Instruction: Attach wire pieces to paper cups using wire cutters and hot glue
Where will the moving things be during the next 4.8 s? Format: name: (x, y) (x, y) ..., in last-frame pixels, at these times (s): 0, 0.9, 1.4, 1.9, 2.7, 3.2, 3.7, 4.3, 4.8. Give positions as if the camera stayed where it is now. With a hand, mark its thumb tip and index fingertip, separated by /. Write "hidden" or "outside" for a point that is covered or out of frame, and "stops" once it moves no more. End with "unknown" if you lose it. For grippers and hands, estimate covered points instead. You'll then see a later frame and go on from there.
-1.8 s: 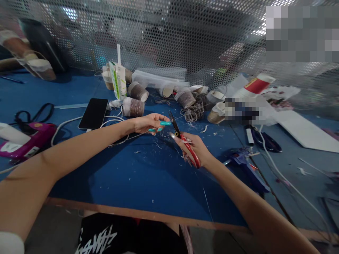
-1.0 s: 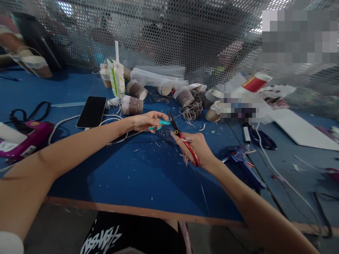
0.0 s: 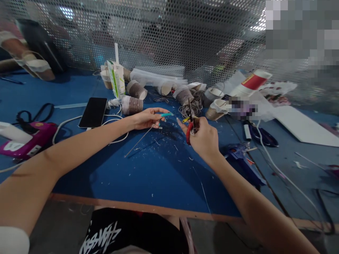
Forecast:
red and yellow handled cutters: (191, 123) (197, 128) (191, 131) (177, 128) (185, 128) stops
short piece of brown wire: (141, 139) (154, 137) (163, 135) (172, 122) (176, 128) (178, 126) (178, 130) stops
left hand: (164, 117)/(169, 113) (161, 111)/(166, 106) (159, 109)/(160, 104) (162, 109)/(156, 108) (166, 127)/(171, 125) (172, 128)/(172, 124) (171, 127)/(169, 129) (169, 127)/(169, 131) (170, 127)/(166, 130)
right hand: (181, 122)/(190, 123) (183, 121)/(195, 123) (184, 124)/(192, 124) (179, 124)/(177, 134) (179, 129)/(187, 141) (185, 126)/(198, 137) (181, 130)/(194, 141) (181, 131)/(192, 143) (181, 132)/(193, 144)

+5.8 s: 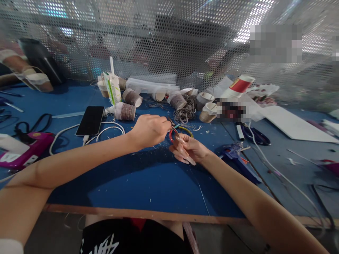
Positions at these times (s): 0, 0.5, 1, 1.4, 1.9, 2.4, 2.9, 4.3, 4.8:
left hand: (168, 125)/(161, 129) (162, 125)/(163, 127) (164, 129)/(168, 128) (165, 133)/(169, 131) (164, 132)/(164, 132) (163, 128)/(159, 131) (164, 128)/(158, 132) (159, 120)/(156, 125) (160, 125)/(160, 129)
right hand: (182, 141)/(182, 148) (182, 127)/(190, 145) (182, 128)/(184, 145) (182, 130)/(188, 147) (179, 128)/(184, 142) (177, 128)/(183, 142) (178, 128)/(184, 142) (177, 127)/(185, 143) (175, 128)/(182, 142)

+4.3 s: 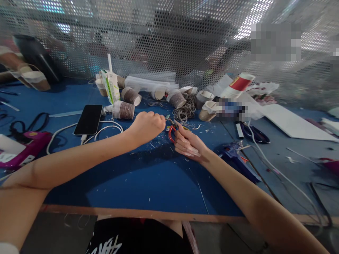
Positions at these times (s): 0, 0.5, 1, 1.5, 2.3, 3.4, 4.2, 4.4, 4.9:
short piece of brown wire: (171, 122) (172, 127) (174, 125) (175, 128) (174, 126) (177, 129) (177, 126) (177, 123) (177, 121)
left hand: (158, 118)/(155, 124) (160, 123)/(159, 127) (160, 122)/(160, 127) (165, 128)/(163, 129) (162, 121)/(163, 121) (163, 130)/(166, 129) (162, 125)/(162, 126) (162, 121)/(159, 122) (165, 120)/(157, 122)
right hand: (176, 125)/(184, 142) (175, 127)/(181, 141) (177, 126)/(184, 143) (181, 132)/(182, 143) (177, 133)/(180, 143) (183, 132)/(184, 144) (186, 135)/(187, 141) (188, 134)/(190, 141) (187, 130)/(190, 138)

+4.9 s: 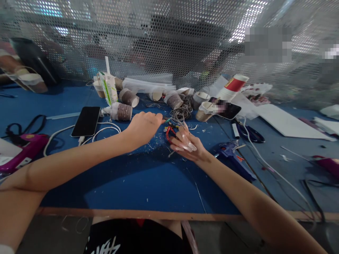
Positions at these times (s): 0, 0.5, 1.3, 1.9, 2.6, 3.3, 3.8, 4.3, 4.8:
short piece of brown wire: (173, 121) (174, 121) (173, 123) (171, 128) (171, 127) (171, 129) (172, 128) (173, 128) (169, 125)
left hand: (162, 120)/(154, 123) (160, 120)/(153, 122) (162, 122)/(155, 122) (161, 128)/(160, 130) (160, 127)/(159, 129) (159, 131)/(160, 133) (159, 129)/(160, 131) (161, 129)/(162, 130) (163, 128)/(160, 129)
right hand: (183, 130)/(187, 138) (182, 127)/(187, 136) (182, 127)/(191, 133) (174, 132)/(186, 140) (176, 132)/(183, 139) (176, 131)/(180, 142) (179, 131)/(182, 141) (181, 131)/(184, 140) (184, 119)/(189, 133)

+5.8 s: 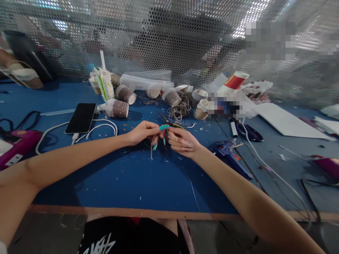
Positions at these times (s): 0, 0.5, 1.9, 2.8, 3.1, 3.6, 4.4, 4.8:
short piece of brown wire: (154, 139) (151, 138) (153, 138) (154, 148) (153, 145) (154, 143) (155, 143) (160, 127)
left hand: (165, 128)/(161, 138) (164, 129)/(156, 135) (162, 125)/(158, 130) (162, 127)/(158, 133) (163, 125)/(157, 131) (160, 121)/(155, 126) (160, 121)/(153, 125) (157, 115)/(153, 119)
right hand: (166, 127)/(175, 137) (165, 128)/(174, 140) (173, 123)/(178, 135) (169, 125)/(174, 137) (169, 125)/(175, 137) (172, 124)/(178, 136) (176, 121)/(184, 137) (178, 120)/(187, 135)

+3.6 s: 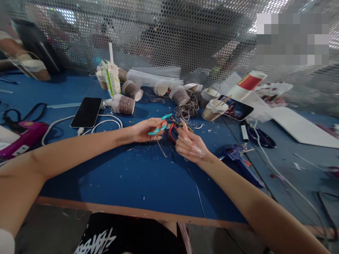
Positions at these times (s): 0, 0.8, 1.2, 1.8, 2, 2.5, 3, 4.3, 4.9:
short piece of brown wire: (160, 143) (161, 143) (168, 126) (171, 125) (172, 127) (173, 128) (171, 132) (173, 134) (162, 131)
left hand: (168, 120)/(162, 125) (168, 120)/(160, 124) (165, 113)/(161, 117) (167, 122)/(172, 125) (162, 128)/(174, 124) (163, 133)/(175, 120) (164, 133)/(170, 124) (161, 127)/(174, 140) (170, 124)/(165, 133)
right hand: (180, 124)/(187, 137) (185, 121)/(193, 139) (188, 120)/(196, 137) (184, 121)/(193, 134) (186, 121)/(194, 131) (187, 121)/(193, 131) (186, 121)/(193, 132) (184, 123)/(193, 137) (177, 126)/(181, 136)

